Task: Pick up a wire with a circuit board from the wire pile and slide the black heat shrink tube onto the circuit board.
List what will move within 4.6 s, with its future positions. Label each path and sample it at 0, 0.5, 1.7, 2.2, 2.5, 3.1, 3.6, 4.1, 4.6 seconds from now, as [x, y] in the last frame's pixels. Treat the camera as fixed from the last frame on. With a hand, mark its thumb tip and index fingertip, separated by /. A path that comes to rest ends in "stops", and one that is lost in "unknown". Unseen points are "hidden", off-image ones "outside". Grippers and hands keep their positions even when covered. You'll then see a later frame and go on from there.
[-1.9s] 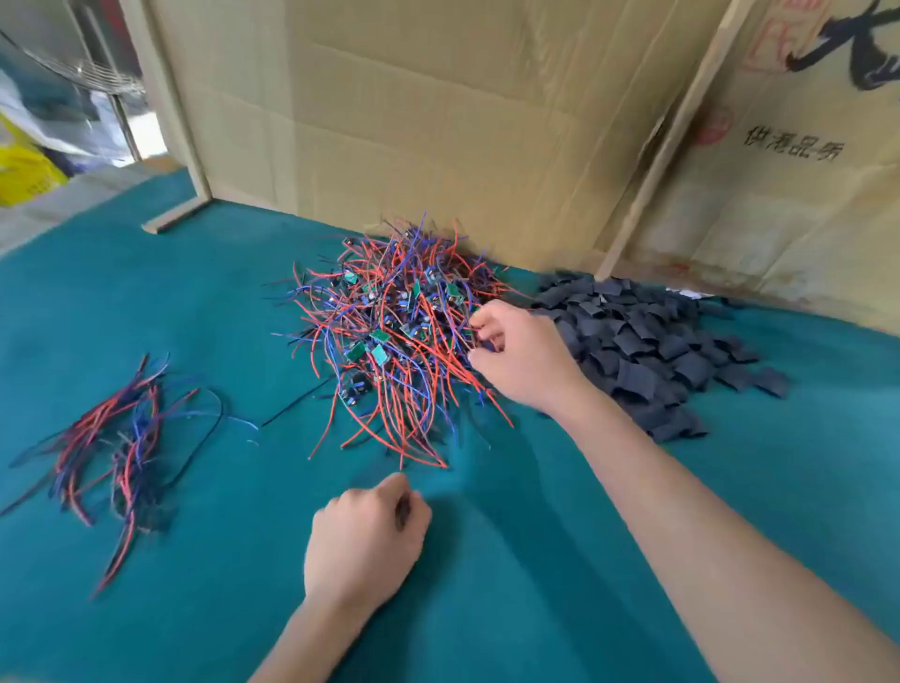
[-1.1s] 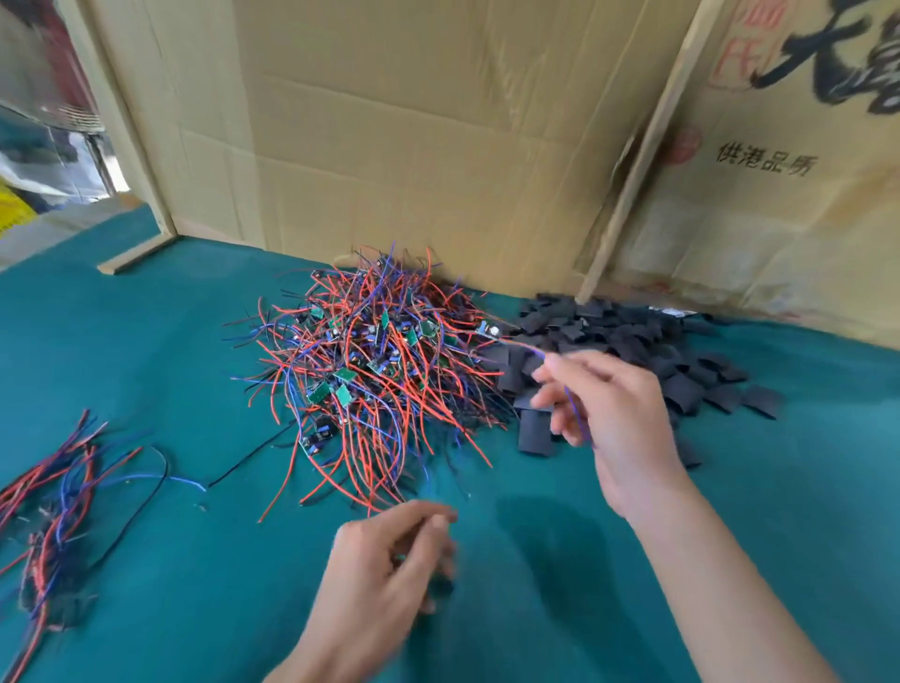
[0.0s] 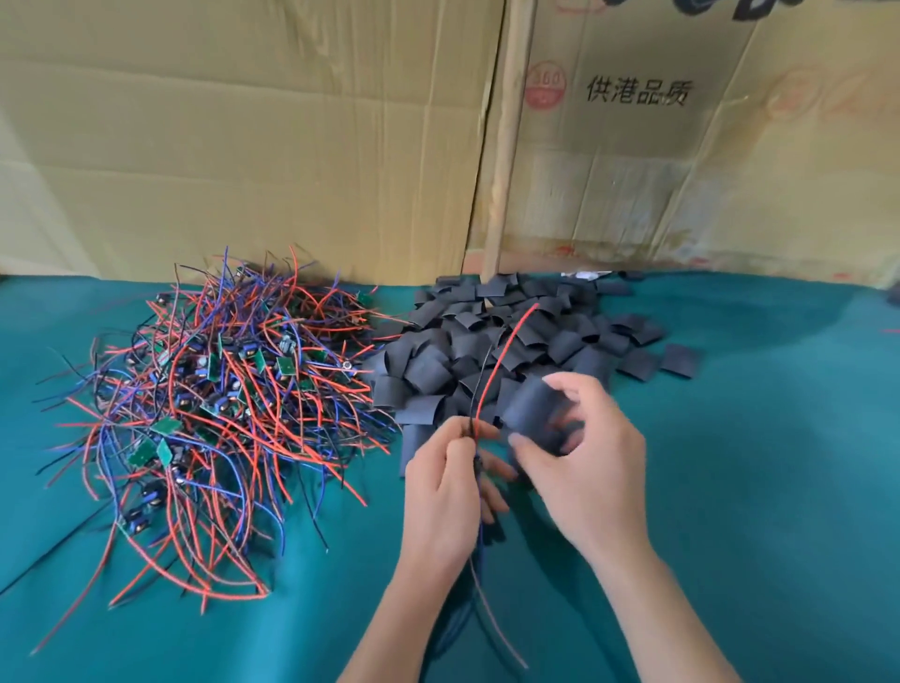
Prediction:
small circuit board with wires: [475, 465] [491, 473] [508, 491] [496, 493] [498, 496] [494, 490] [495, 488] [492, 471] [519, 459]
black heat shrink tube: [532, 408] [510, 426] [629, 400] [618, 397] [589, 411] [597, 416] [556, 429] [507, 450] [580, 411]
left hand: [467, 449]/[499, 444] [479, 431]/[485, 470] [505, 449]/[533, 458] [512, 450]/[534, 455] [513, 452]/[535, 464] [513, 462]/[539, 457] [505, 459]/[527, 449] [490, 484]/[499, 435] [514, 471]/[521, 463]
right hand: [514, 443]/[538, 390] [500, 447]/[502, 421] [627, 389]/[636, 392] [619, 384]/[630, 389] [571, 405]/[579, 398] [595, 394]/[604, 402] [549, 414]/[557, 416] [494, 455]/[498, 440] [564, 414]/[576, 401]

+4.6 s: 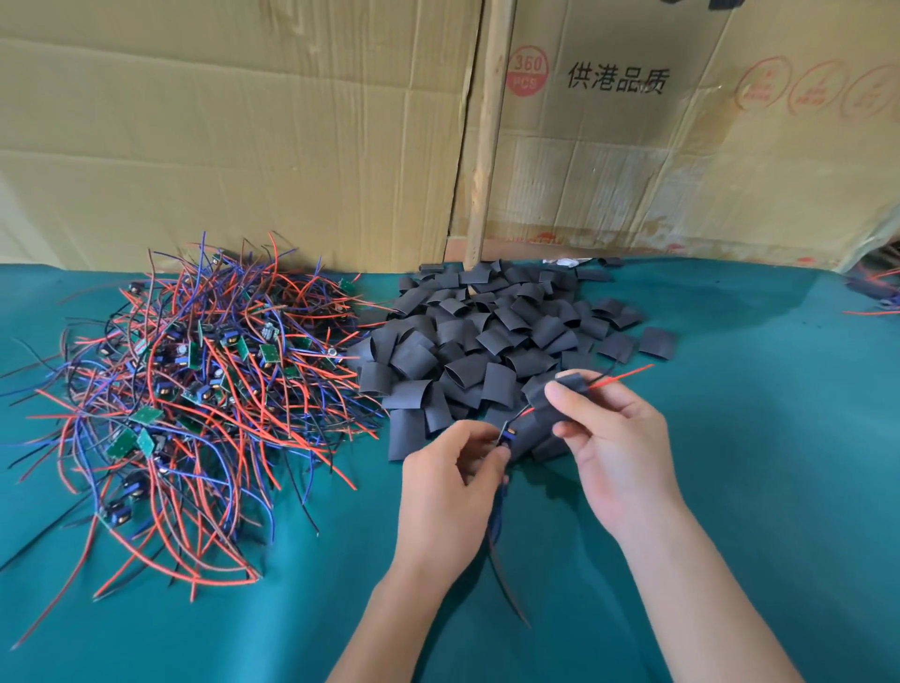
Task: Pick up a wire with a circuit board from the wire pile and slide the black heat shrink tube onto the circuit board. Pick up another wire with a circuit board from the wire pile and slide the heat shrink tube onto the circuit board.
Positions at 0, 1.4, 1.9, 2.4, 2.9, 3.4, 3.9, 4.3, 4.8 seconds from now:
small circuit board with wires: [505, 438] [671, 452] [681, 480] stops
black heat shrink tube: [562, 390] [670, 455] [682, 481] stops
small circuit board with wires: hidden hidden hidden hidden hidden hidden hidden [261, 279] [274, 129]
left hand: [499, 452]/[505, 443] [510, 438]/[501, 465] unknown
right hand: [547, 395]/[558, 382] [631, 444]/[639, 439] [280, 404]/[300, 398] [347, 326]/[350, 352] [391, 416]/[404, 435] [276, 310]/[291, 295] [249, 344]/[253, 317] [239, 297]/[268, 271] [260, 156]/[276, 158]

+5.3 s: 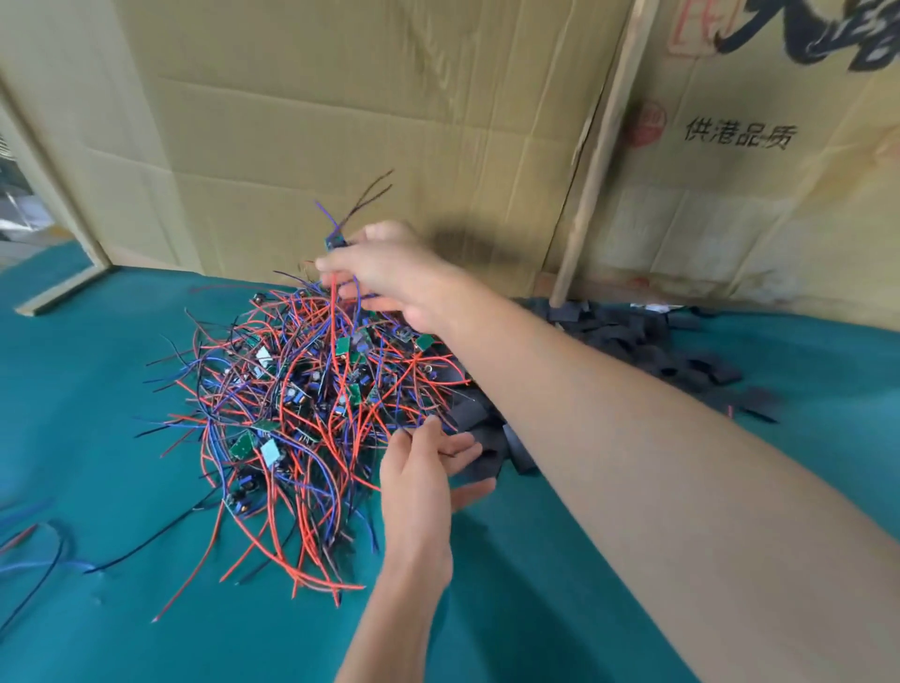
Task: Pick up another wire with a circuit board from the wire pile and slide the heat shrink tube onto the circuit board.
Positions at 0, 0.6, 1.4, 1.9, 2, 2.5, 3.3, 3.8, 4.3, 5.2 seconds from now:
small circuit board with wires: [335, 244] [535, 67] [574, 523] [569, 540] [568, 545] [572, 542] [567, 574] [567, 580] [571, 581] [642, 508]
black heat shrink tube: hidden hidden [667, 464] [690, 454] [705, 424] [597, 444] [708, 416] [644, 441] [614, 463] [642, 505]
left hand: [430, 418]/[442, 439] [453, 400]/[500, 484] [585, 482]/[618, 461] [597, 469]/[621, 452] [590, 476]/[622, 453] [592, 438]/[606, 449] [597, 478]/[625, 477] [601, 483]/[622, 495] [606, 493]/[630, 474] [676, 517]/[669, 520]
right hand: [316, 269]/[337, 262] [551, 34]/[562, 71] [633, 461]/[644, 453] [671, 452]/[685, 438] [701, 443]/[716, 424] [583, 468]/[618, 470] [697, 423]/[709, 409] [637, 446]/[652, 425] [601, 481]/[610, 457] [696, 421]/[677, 432]

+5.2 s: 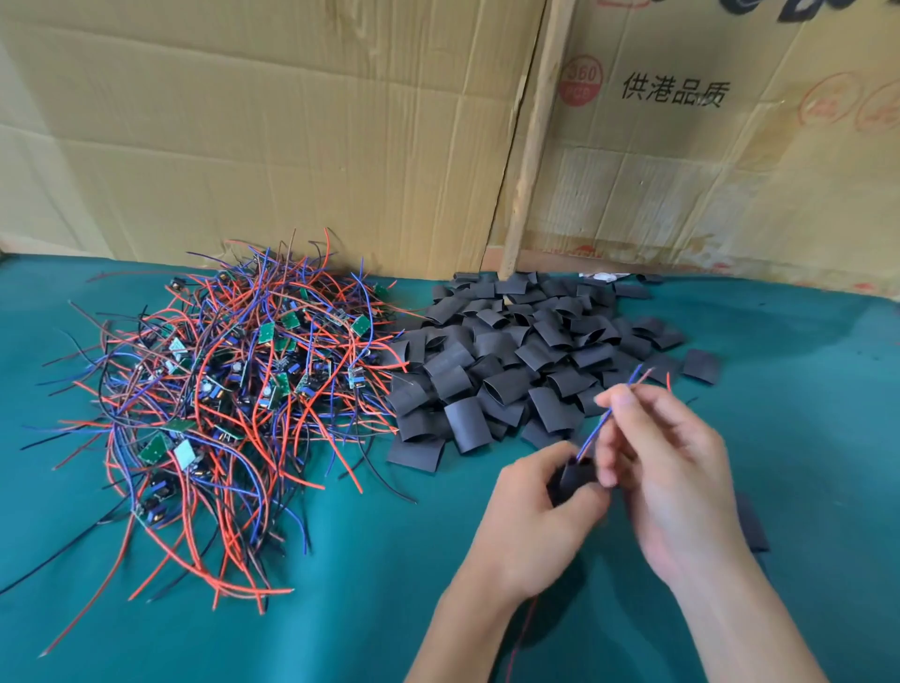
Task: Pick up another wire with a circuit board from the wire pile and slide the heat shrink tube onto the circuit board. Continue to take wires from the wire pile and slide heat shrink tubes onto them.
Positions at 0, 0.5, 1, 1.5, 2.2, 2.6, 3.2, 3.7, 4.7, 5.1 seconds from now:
small circuit board with wires: [570, 486] [613, 501] [789, 559] [799, 577] stops
black heat shrink tube: [574, 480] [611, 507] [789, 564] [799, 578] stops
small circuit board with wires: hidden hidden hidden hidden [253, 410] [273, 408] [558, 419] [488, 486] [531, 508] [510, 549]
black heat shrink tube: hidden hidden hidden hidden hidden hidden hidden hidden [596, 406] [563, 433]
left hand: [603, 491]/[598, 494] [613, 471]/[643, 507] [617, 496]/[634, 492] [581, 470]/[596, 459] [571, 469]/[588, 458] [579, 476]/[591, 464] [570, 471]/[594, 441] [518, 426]/[542, 435] [527, 420]/[555, 448] [532, 435]/[562, 417]
right hand: [620, 394]/[601, 406] [714, 371]/[699, 380] [795, 374]/[793, 366] [239, 392]/[266, 338] [222, 406]/[259, 393] [258, 404]/[257, 405] [606, 466]/[605, 476] [597, 465]/[606, 471] [569, 417]/[580, 378] [578, 432]/[577, 401]

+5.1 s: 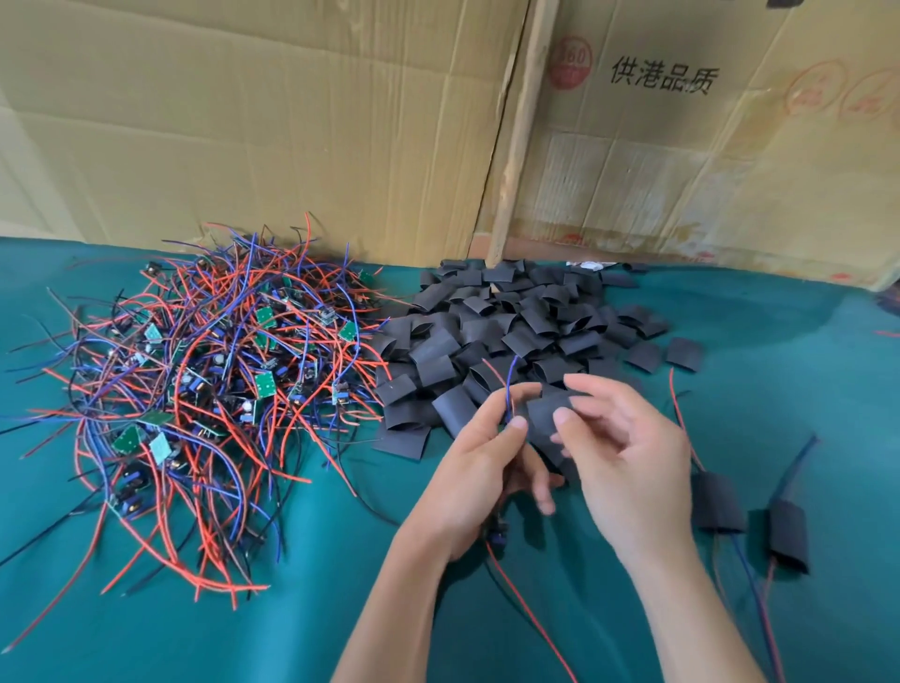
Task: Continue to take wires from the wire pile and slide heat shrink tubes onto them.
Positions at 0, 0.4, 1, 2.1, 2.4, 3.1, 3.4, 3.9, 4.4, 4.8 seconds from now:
small circuit board with wires: [495, 532] [497, 533] [498, 538] [546, 472] [546, 473] [515, 460] [503, 461] [501, 463] [524, 453] [542, 458]
black heat shrink tube: [548, 417] [529, 412] [610, 381] [613, 394] [612, 395] [595, 409] [589, 409] [563, 413] [529, 436] [539, 458]
left hand: [517, 419]/[547, 402] [520, 413]/[541, 438] [519, 416]/[553, 430] [555, 455]/[570, 456] [555, 458]/[567, 459] [537, 441]/[561, 419] [529, 422]/[551, 425] [528, 425]/[546, 431] [530, 454]/[566, 430] [555, 470]/[557, 463]
right hand: [563, 416]/[562, 385] [539, 419]/[527, 401] [608, 385]/[630, 356] [609, 394]/[629, 370] [616, 390]/[634, 371] [593, 409]/[605, 387] [585, 408]/[599, 386] [562, 413]/[578, 389] [535, 431]/[535, 417] [562, 406]/[568, 411]

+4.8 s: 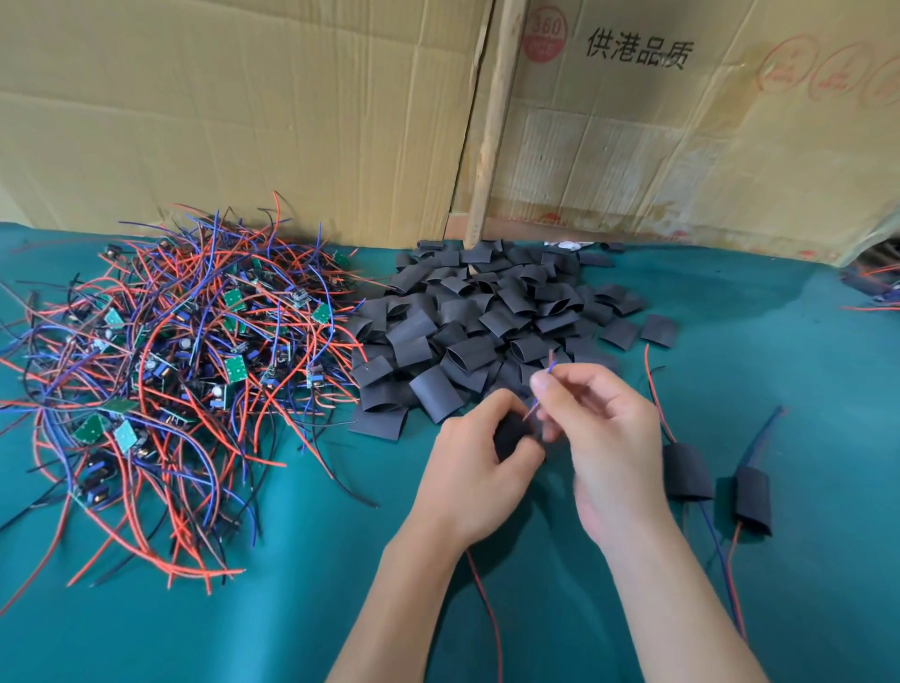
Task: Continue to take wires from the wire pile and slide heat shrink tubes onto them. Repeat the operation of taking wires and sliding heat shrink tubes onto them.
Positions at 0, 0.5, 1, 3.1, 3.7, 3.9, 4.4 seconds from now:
small circuit board with wires: [515, 434] [530, 439] [516, 420] hidden [719, 483] stops
black heat shrink tube: [512, 434] [528, 442] [514, 420] hidden [719, 483] stops
small circuit board with wires: hidden hidden hidden [267, 124] [495, 406] [498, 417] [486, 432]
left hand: [528, 445]/[531, 439] [541, 452]/[560, 446] [527, 434]/[536, 387] [503, 431]/[519, 402] [497, 382]/[537, 385] [502, 396]/[523, 383] [484, 415]/[502, 375]
right hand: [534, 383]/[540, 387] [618, 356]/[622, 358] [539, 390]/[543, 368] [240, 140]/[247, 120] [502, 397]/[499, 407] [538, 405]/[544, 396] [542, 423]/[556, 427]

